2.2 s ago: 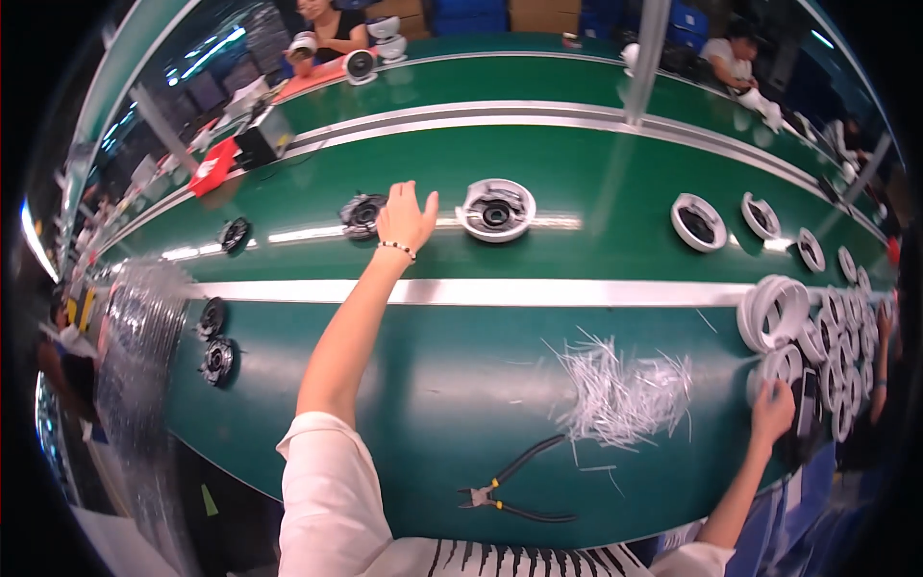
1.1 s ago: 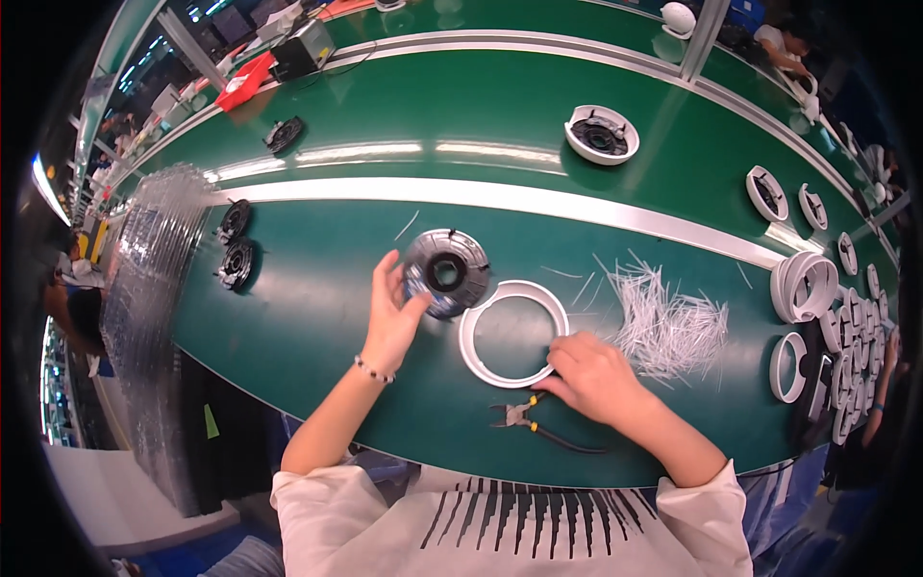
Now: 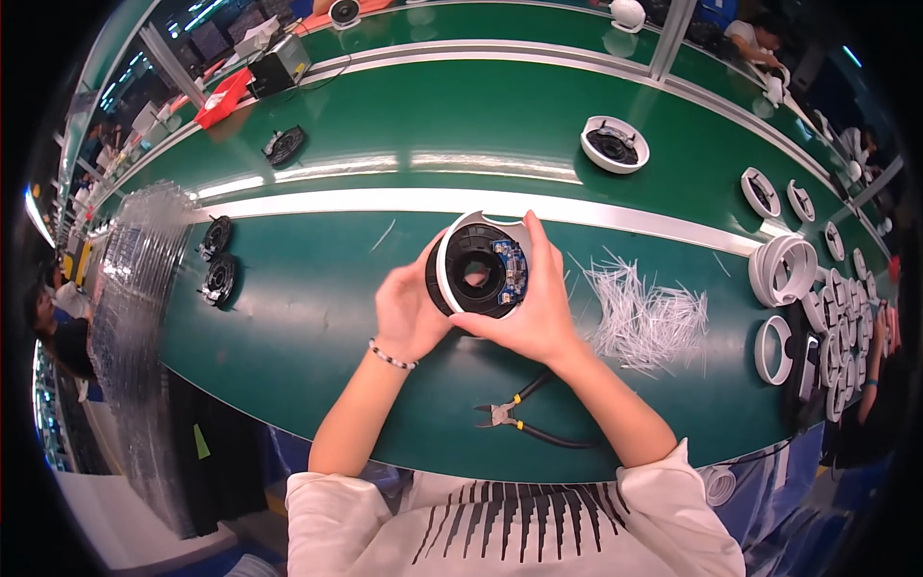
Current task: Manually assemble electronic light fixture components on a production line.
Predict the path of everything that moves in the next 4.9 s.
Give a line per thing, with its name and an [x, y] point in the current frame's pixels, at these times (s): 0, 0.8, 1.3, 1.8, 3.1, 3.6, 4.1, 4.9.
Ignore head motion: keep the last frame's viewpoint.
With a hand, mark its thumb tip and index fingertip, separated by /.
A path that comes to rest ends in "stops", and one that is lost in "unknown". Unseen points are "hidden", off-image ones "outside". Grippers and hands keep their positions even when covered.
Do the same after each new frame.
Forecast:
black disc with circuit board: [473, 271] [437, 285] [438, 292] [443, 277] [534, 127] [528, 121] stops
white plastic ring housing: [485, 265] [432, 284] [435, 292] [437, 277] [538, 126] [530, 122] stops
black disc with circuit board: [284, 146] [284, 146] [284, 146] [284, 146] [284, 146] [284, 146] [314, 197] [264, 335]
white plastic ring housing: [774, 349] [774, 349] [774, 349] [774, 349] [774, 345] [644, 327] [450, 320] [428, 306]
left hand: [416, 250]/[459, 236] [391, 255]/[456, 243] [405, 270]/[461, 257] [401, 246]/[451, 243] [474, 113]/[497, 117] [397, 113]/[376, 101] [367, 187]/[346, 177] [333, 250]/[328, 228]
right hand: [461, 323]/[537, 210] [439, 348]/[486, 227] [451, 355]/[475, 237] [489, 339]/[527, 240] [759, 356]/[762, 357] [640, 389]/[640, 382] [506, 351]/[488, 349] [455, 334]/[411, 244]

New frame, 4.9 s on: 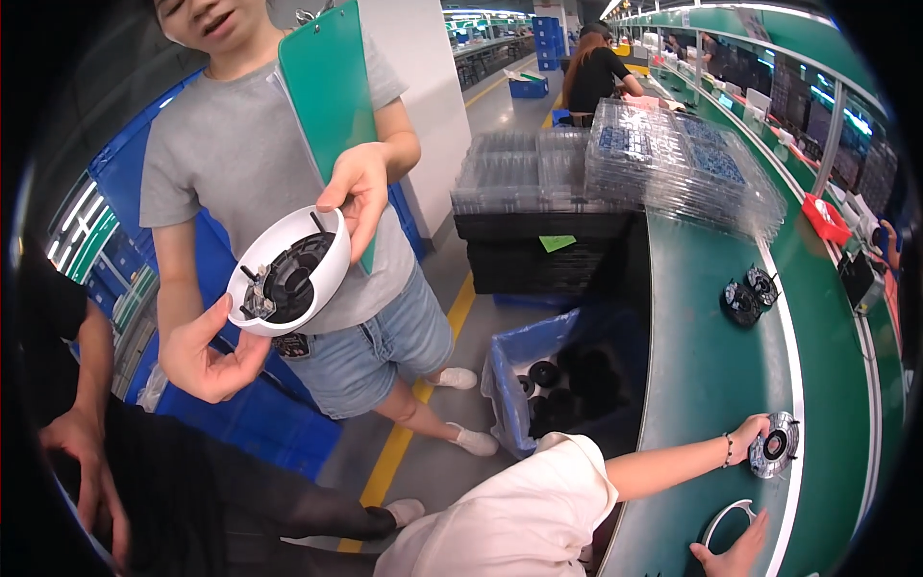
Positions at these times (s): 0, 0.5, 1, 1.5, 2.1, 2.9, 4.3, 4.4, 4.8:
black disc with circuit board: [773, 444] [772, 450] [768, 528] [766, 540] [756, 551] [749, 561] hidden hidden hidden
white plastic ring housing: [728, 531] [728, 541] outside outside [781, 566] [763, 563] hidden hidden hidden
left hand: [767, 432]/[781, 425] [776, 422]/[783, 431] [761, 517]/[786, 493] [754, 533]/[770, 523] [769, 512]/[765, 545] [771, 502]/[758, 555] outside [805, 559]/[799, 572] [820, 531]/[821, 518]

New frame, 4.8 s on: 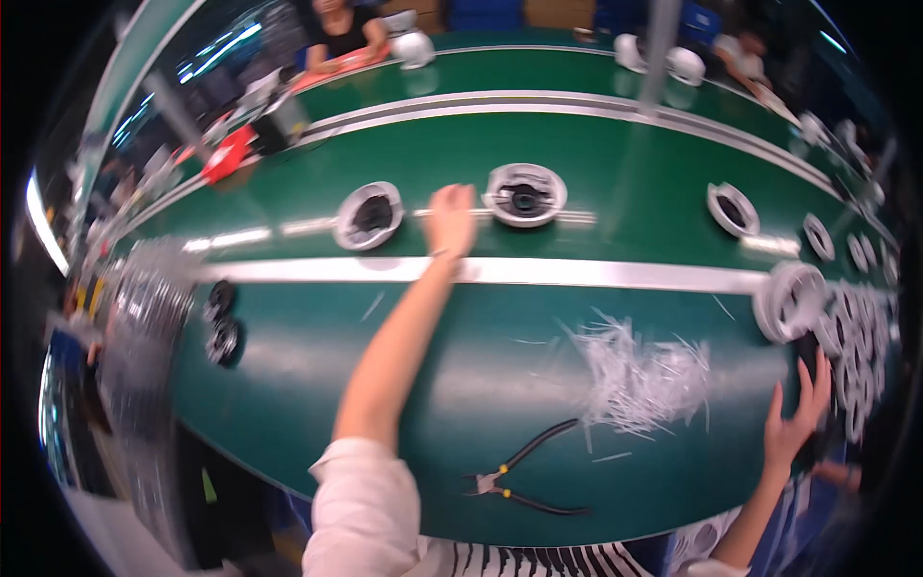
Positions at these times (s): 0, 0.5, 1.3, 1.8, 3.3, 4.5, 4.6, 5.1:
black disc with circuit board: [224, 342] [224, 342] [215, 369] [290, 361] [385, 371] [361, 393] stops
white plastic ring housing: [798, 300] [796, 299] [650, 368] [439, 468] [373, 381] [338, 399] [340, 398] [323, 403]
left hand: [457, 191]/[447, 192] [315, 326]/[320, 310] [220, 347]/[212, 344] [290, 366]/[280, 355] [383, 358]/[399, 330] [354, 351]/[403, 340] [352, 351]/[400, 340] [323, 351]/[405, 337]
right hand: [785, 384]/[802, 358] [765, 311]/[785, 304] [674, 412]/[683, 402] [515, 457]/[512, 444] [421, 406]/[466, 297] [407, 434]/[421, 319] [410, 436]/[423, 317] [408, 448]/[405, 328]

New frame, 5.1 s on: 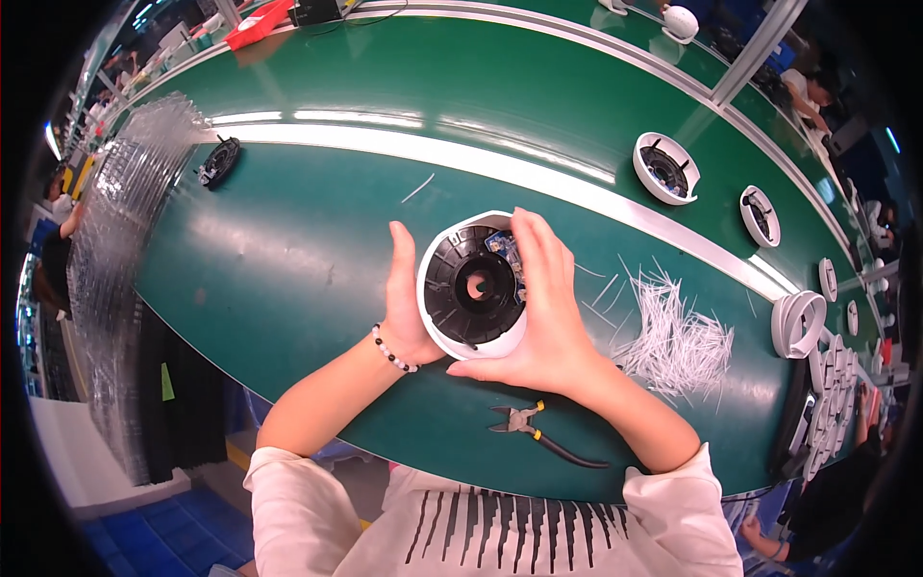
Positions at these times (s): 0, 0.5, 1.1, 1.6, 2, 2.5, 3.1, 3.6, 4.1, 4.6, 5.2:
black disc with circuit board: [476, 284] [473, 284] [462, 257] [488, 220] [426, 90] [608, 132] stops
white plastic ring housing: [476, 286] [473, 286] [467, 262] [485, 229] [425, 91] [608, 132] stops
black disc with circuit board: [219, 163] [219, 163] [219, 163] [219, 163] [219, 163] [219, 163] [216, 165] [322, 234] [356, 244] [502, 268] [489, 286]
white plastic ring housing: [803, 323] [803, 323] [803, 323] [803, 323] [806, 324] [834, 328] [746, 274] [496, 351] [484, 354] [514, 255] [487, 279]
left hand: [389, 218]/[498, 227] [435, 257]/[492, 240] [428, 214]/[480, 240] [453, 194]/[491, 212] [405, 79]/[415, 85] [304, 109]/[300, 106] [236, 171]/[235, 170] [342, 208]/[326, 196] [348, 212]/[343, 201] [450, 233]/[479, 216] [429, 229]/[486, 215]
right hand: [467, 361]/[522, 216] [458, 355]/[520, 217] [494, 307]/[493, 260] [592, 336]/[624, 264] [792, 327]/[803, 325] [817, 330]/[822, 330] [755, 348]/[748, 335] [564, 383]/[553, 366] [473, 402]/[472, 283] [469, 311]/[564, 205] [460, 345]/[544, 214]

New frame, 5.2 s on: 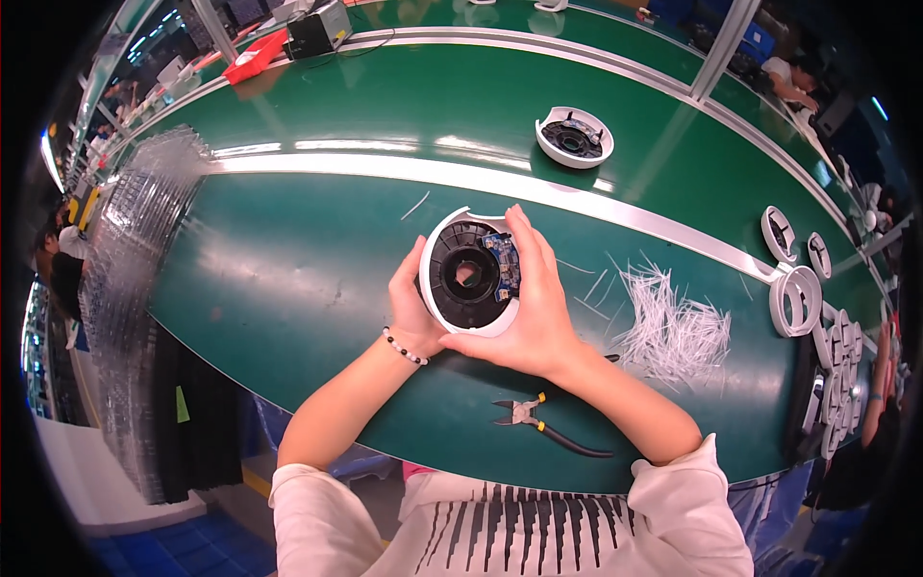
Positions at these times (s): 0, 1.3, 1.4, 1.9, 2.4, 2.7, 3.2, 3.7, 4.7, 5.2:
black disc with circuit board: [472, 274] [440, 141] [408, 126] [484, 138] stops
white plastic ring housing: [473, 273] [445, 140] [411, 124] [484, 138] stops
stack of white rings: [795, 301] [795, 301] [795, 301] [795, 301] [795, 301] [794, 298] [690, 236] [435, 292] [528, 346] hidden
stack of white rings: hidden hidden [655, 517] [655, 517] [655, 517] [655, 517] [655, 517] [655, 517] [655, 517] [625, 519]
left hand: [421, 235]/[471, 220] [341, 139]/[362, 133] [325, 126]/[345, 124] [345, 90]/[344, 97] unknown
right hand: [454, 338]/[519, 210] [621, 411]/[673, 346] [628, 437]/[676, 390] [626, 461]/[673, 436] [779, 475]/[797, 469] [764, 315]/[776, 310] [677, 307]/[682, 301] [576, 403]/[556, 385] [634, 532]/[635, 531] [600, 501]/[598, 504]

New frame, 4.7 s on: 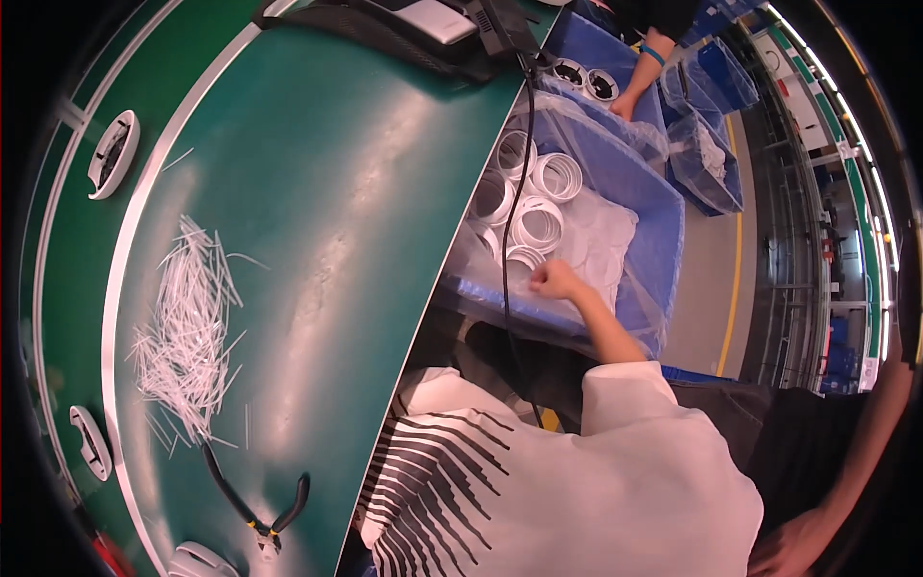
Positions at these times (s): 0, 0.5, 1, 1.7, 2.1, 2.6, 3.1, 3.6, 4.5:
stack of white rings: [202, 563] hidden hidden outside outside outside [195, 551] [201, 553] [196, 560]
stack of white rings: [525, 268] [521, 275] [547, 267] [275, 10] [291, 30] [260, 40] [239, 39] stops
right hand: [532, 286]/[534, 280] [488, 297]/[494, 295] [537, 267]/[547, 258] outside [365, 4]/[334, 4] [306, 10]/[354, 3] [576, 169]/[582, 160] [518, 213]/[538, 214] [546, 231]/[553, 214]

